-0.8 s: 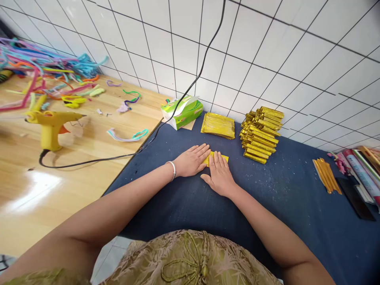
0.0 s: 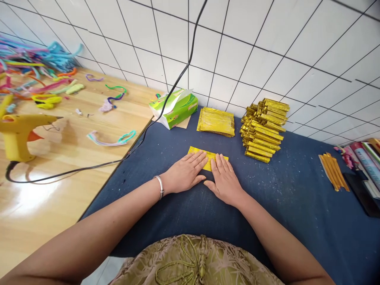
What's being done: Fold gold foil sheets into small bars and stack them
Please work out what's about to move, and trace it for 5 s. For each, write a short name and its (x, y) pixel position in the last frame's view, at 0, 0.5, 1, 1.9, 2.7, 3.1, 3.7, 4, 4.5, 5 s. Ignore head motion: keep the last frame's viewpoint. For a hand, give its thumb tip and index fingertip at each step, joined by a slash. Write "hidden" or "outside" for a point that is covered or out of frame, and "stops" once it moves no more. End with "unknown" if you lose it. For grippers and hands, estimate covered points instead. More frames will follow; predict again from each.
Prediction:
left hand: (205, 177)/(210, 160) (200, 166)/(207, 156) (203, 163)/(207, 156) (200, 162)/(203, 152) (195, 162)/(196, 144) (193, 163)/(196, 146) (194, 164)/(197, 146) (193, 163)/(197, 148) (194, 164)/(196, 151) (194, 160)/(195, 158)
right hand: (205, 182)/(212, 160) (205, 182)/(212, 161) (215, 167)/(215, 159) (219, 173)/(218, 159) (227, 170)/(230, 156) (228, 171)/(229, 156) (228, 171)/(232, 155) (229, 172)/(236, 153) (228, 172)/(230, 166) (232, 171)/(228, 170)

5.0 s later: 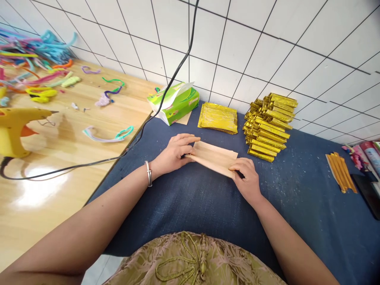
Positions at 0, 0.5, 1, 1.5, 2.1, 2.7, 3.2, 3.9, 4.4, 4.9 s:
gold foil sheet: (213, 158) (212, 157) (212, 156) (211, 156) (210, 157) (205, 161) (211, 169) (211, 172) stops
left hand: (194, 158)/(195, 156) (191, 164)/(195, 164) (196, 157)/(194, 158) (194, 159)/(187, 159) (194, 163)/(196, 165) (198, 159)/(197, 158) (202, 169)/(211, 165) (202, 172)/(210, 168) (203, 172)/(212, 163) (202, 172)/(213, 163)
right hand: (234, 170)/(230, 170) (227, 177)/(223, 172) (227, 169)/(227, 173) (225, 170)/(231, 176) (223, 171)/(230, 176) (222, 183)/(218, 175) (219, 187)/(220, 163) (210, 199)/(208, 170) stops

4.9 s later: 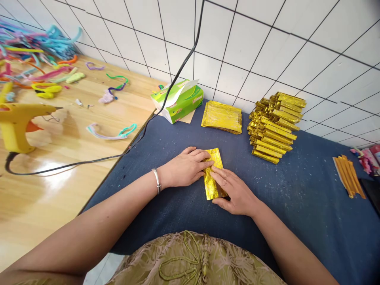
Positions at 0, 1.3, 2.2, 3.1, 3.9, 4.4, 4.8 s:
gold foil sheet: (214, 173) (210, 173) (211, 173) (210, 173) (205, 171) (205, 171) (207, 176)
left hand: (205, 173)/(216, 164) (207, 176)/(215, 165) (207, 180)/(212, 166) (206, 179)/(215, 164) (209, 181)/(210, 164) (209, 181)/(213, 163) (202, 182)/(219, 177)
right hand: (215, 201)/(212, 173) (218, 192)/(213, 173) (218, 191)/(212, 172) (215, 190)/(210, 171) (218, 185)/(213, 172) (214, 184)/(213, 170) (225, 176)/(223, 162)

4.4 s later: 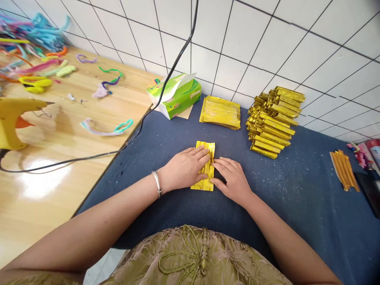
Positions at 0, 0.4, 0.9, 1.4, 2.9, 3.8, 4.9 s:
left hand: (208, 176)/(211, 158) (201, 177)/(218, 172) (199, 164)/(212, 165) (197, 159)/(198, 160) (186, 166)/(183, 172) (188, 161)/(182, 162) (185, 177)/(192, 175)
right hand: (213, 179)/(212, 165) (224, 171)/(222, 158) (224, 171)/(222, 159) (228, 168)/(224, 159) (226, 174)/(223, 175) (223, 163)/(223, 166) (222, 172)/(216, 168)

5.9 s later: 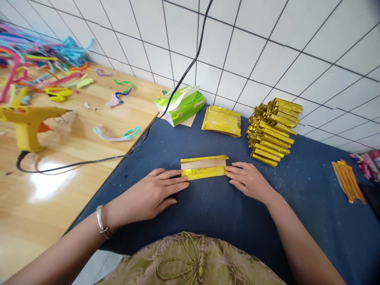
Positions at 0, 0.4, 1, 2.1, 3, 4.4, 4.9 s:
left hand: (176, 198)/(192, 186) (184, 185)/(196, 185) (200, 182)/(210, 169) (200, 185)/(213, 171) (200, 186)/(212, 173) (206, 191)/(214, 176) (201, 187)/(212, 181)
right hand: (233, 182)/(225, 174) (227, 175)/(225, 167) (221, 174)/(222, 164) (221, 174)/(218, 164) (222, 175)/(216, 165) (218, 174)/(214, 160) (215, 182)/(218, 169)

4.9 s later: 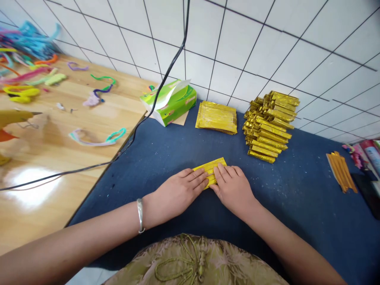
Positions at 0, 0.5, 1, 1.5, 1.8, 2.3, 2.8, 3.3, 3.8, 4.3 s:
left hand: (198, 191)/(209, 184) (196, 184)/(205, 175) (206, 193)/(213, 178) (211, 203)/(213, 172) (211, 204)/(213, 171) (210, 194)/(211, 168) (198, 178)/(206, 164) (195, 173)/(203, 164) (197, 170)/(202, 165) (196, 167)/(201, 164)
right hand: (212, 185)/(215, 170) (218, 181)/(216, 171) (219, 179)/(217, 170) (219, 179)/(216, 169) (217, 179)/(215, 168) (209, 187)/(213, 165) (216, 183)/(214, 167) (218, 181)/(215, 167) (216, 184)/(209, 177) (217, 181)/(211, 174)

